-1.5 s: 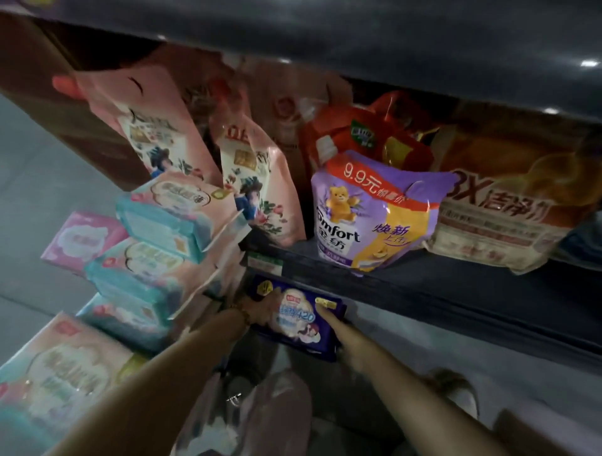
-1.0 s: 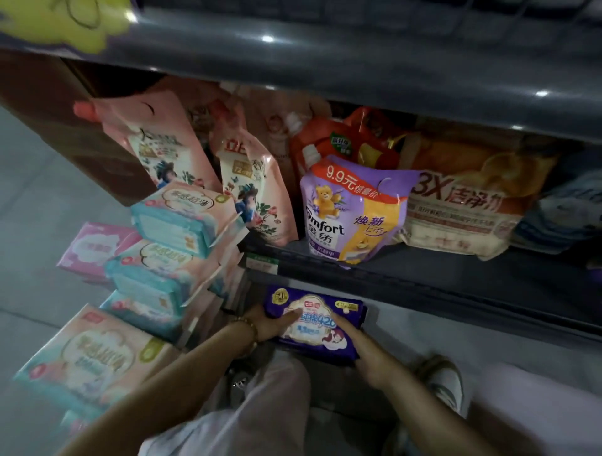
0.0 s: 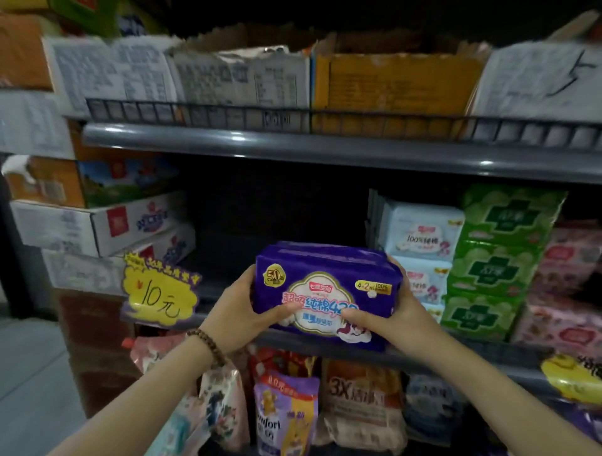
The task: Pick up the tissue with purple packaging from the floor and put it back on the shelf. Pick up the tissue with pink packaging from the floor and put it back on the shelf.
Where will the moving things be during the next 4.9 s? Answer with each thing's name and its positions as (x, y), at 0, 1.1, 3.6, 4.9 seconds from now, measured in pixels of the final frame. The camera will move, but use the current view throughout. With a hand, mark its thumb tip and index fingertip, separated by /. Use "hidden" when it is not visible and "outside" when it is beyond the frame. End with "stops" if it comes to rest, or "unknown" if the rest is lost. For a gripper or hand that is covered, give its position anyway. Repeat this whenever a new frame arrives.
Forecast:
purple tissue pack: (325, 296) (341, 253) (337, 262) (337, 262)
left hand: (297, 309)/(282, 271) (329, 262)/(310, 241) outside/(54, 439) outside
right hand: (344, 315)/(373, 254) (346, 291)/(342, 265) outside/(198, 436) outside

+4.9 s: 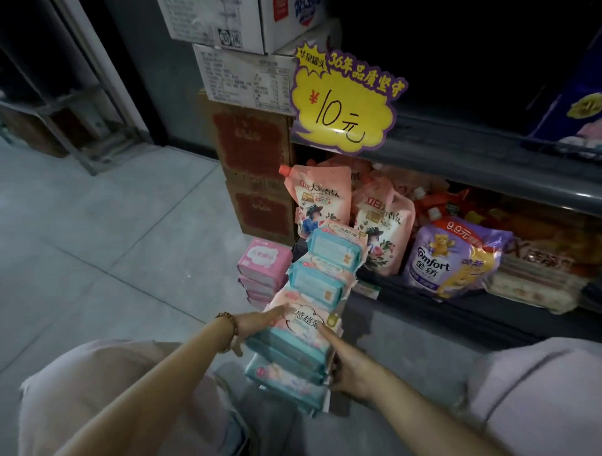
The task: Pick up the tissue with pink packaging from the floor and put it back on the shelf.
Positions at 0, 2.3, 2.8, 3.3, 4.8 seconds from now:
pink and teal tissue pack: (296, 332) (360, 55) (364, 44) stops
pink and teal tissue pack: (287, 379) hidden hidden hidden (278, 339)
left hand: (296, 305)/(274, 320) (323, 12)/(326, 32) (329, 3)/(324, 27) (294, 122)/(277, 84) (271, 316)/(269, 328)
right hand: (313, 324)/(303, 344) (369, 69)/(380, 36) (381, 42)/(398, 3) (347, 153)/(352, 108) (291, 344)/(288, 344)

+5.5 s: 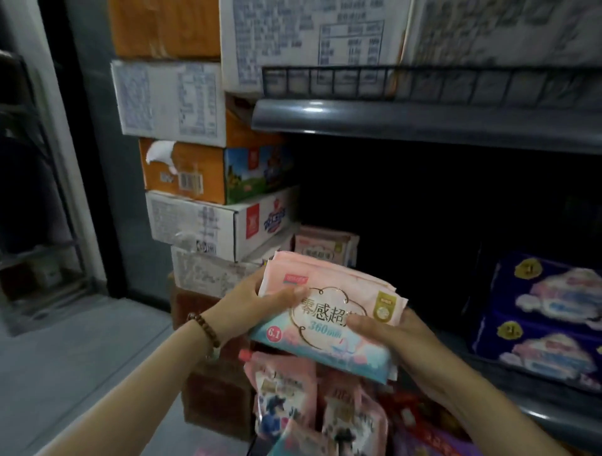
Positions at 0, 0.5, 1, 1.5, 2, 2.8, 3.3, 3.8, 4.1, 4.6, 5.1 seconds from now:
pink and teal tissue pack: (329, 315) (349, 220) (324, 220) stops
pink and teal tissue pack: outside outside outside outside outside outside outside outside outside (296, 438) (348, 242)
left hand: (304, 293)/(309, 285) (289, 220)/(286, 219) (295, 223)/(297, 227) (293, 221)/(303, 237) (292, 245)/(288, 235) outside outside outside outside (271, 437)/(257, 377) (333, 247)/(328, 213)
right hand: (348, 331)/(342, 304) (358, 221)/(358, 214) (333, 219)/(348, 183) (322, 240)/(313, 221) (315, 270)/(307, 239) outside outside outside outside outside/(316, 421) (345, 256)/(373, 219)

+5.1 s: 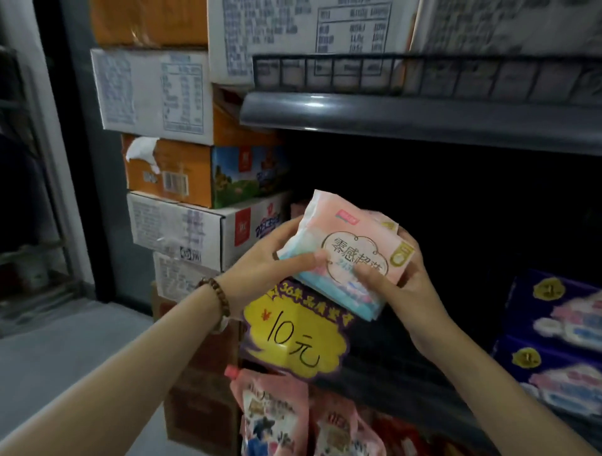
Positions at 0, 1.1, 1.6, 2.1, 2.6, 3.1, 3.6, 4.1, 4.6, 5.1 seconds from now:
pink and teal tissue pack: (346, 254) (301, 270) (301, 277) stops
pink and teal tissue pack: outside outside outside outside outside outside outside outside (338, 239) (306, 237)
left hand: (329, 260)/(325, 220) (277, 263)/(275, 254) (206, 425)/(207, 395) outside outside outside outside outside/(285, 353) (274, 229)/(275, 228) (277, 247)/(281, 266)
right hand: (343, 270)/(375, 228) (305, 279)/(322, 253) (313, 396)/(314, 373) outside outside outside outside outside/(354, 398) (349, 260)/(366, 225) (306, 252)/(329, 218)

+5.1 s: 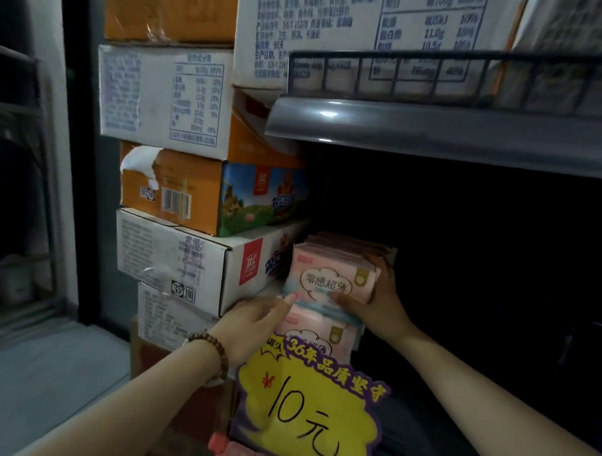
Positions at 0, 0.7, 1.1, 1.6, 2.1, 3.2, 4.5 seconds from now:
pink and teal tissue pack: outside outside outside outside outside outside (426, 338)
left hand: (294, 291)/(294, 312) (242, 394)/(245, 345) outside outside outside outside (332, 361)/(313, 309)
right hand: (326, 297)/(354, 255) (362, 368)/(390, 291) outside outside outside outside (501, 329)/(486, 331)

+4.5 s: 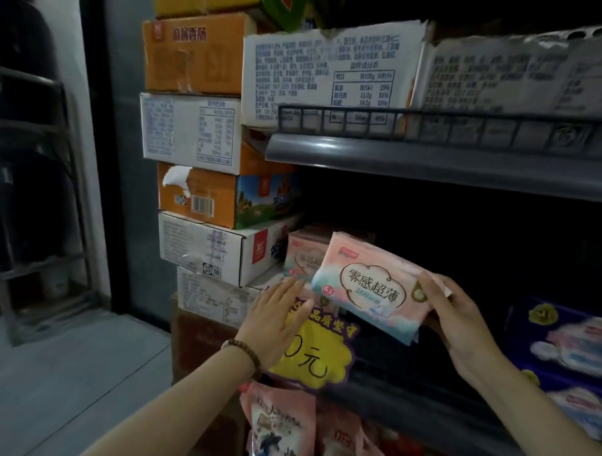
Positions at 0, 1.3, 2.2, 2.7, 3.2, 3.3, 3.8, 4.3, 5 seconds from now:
pink and teal tissue pack: (374, 287) (310, 319) (315, 302) (315, 302) (315, 302) (315, 302) (315, 302) (315, 302) hidden
pink and teal tissue pack: hidden hidden outside outside (332, 306) (329, 264) (304, 267) (295, 269) hidden
left hand: (314, 303)/(305, 277) (295, 379)/(293, 329) outside outside (256, 350)/(262, 333) (272, 351)/(268, 324) (279, 364)/(278, 323) (284, 386)/(269, 342) outside
right hand: (419, 278)/(413, 281) (358, 302)/(351, 306) outside outside (346, 312)/(360, 288) (339, 273)/(359, 248) (307, 271)/(322, 246) (312, 304)/(324, 267) outside

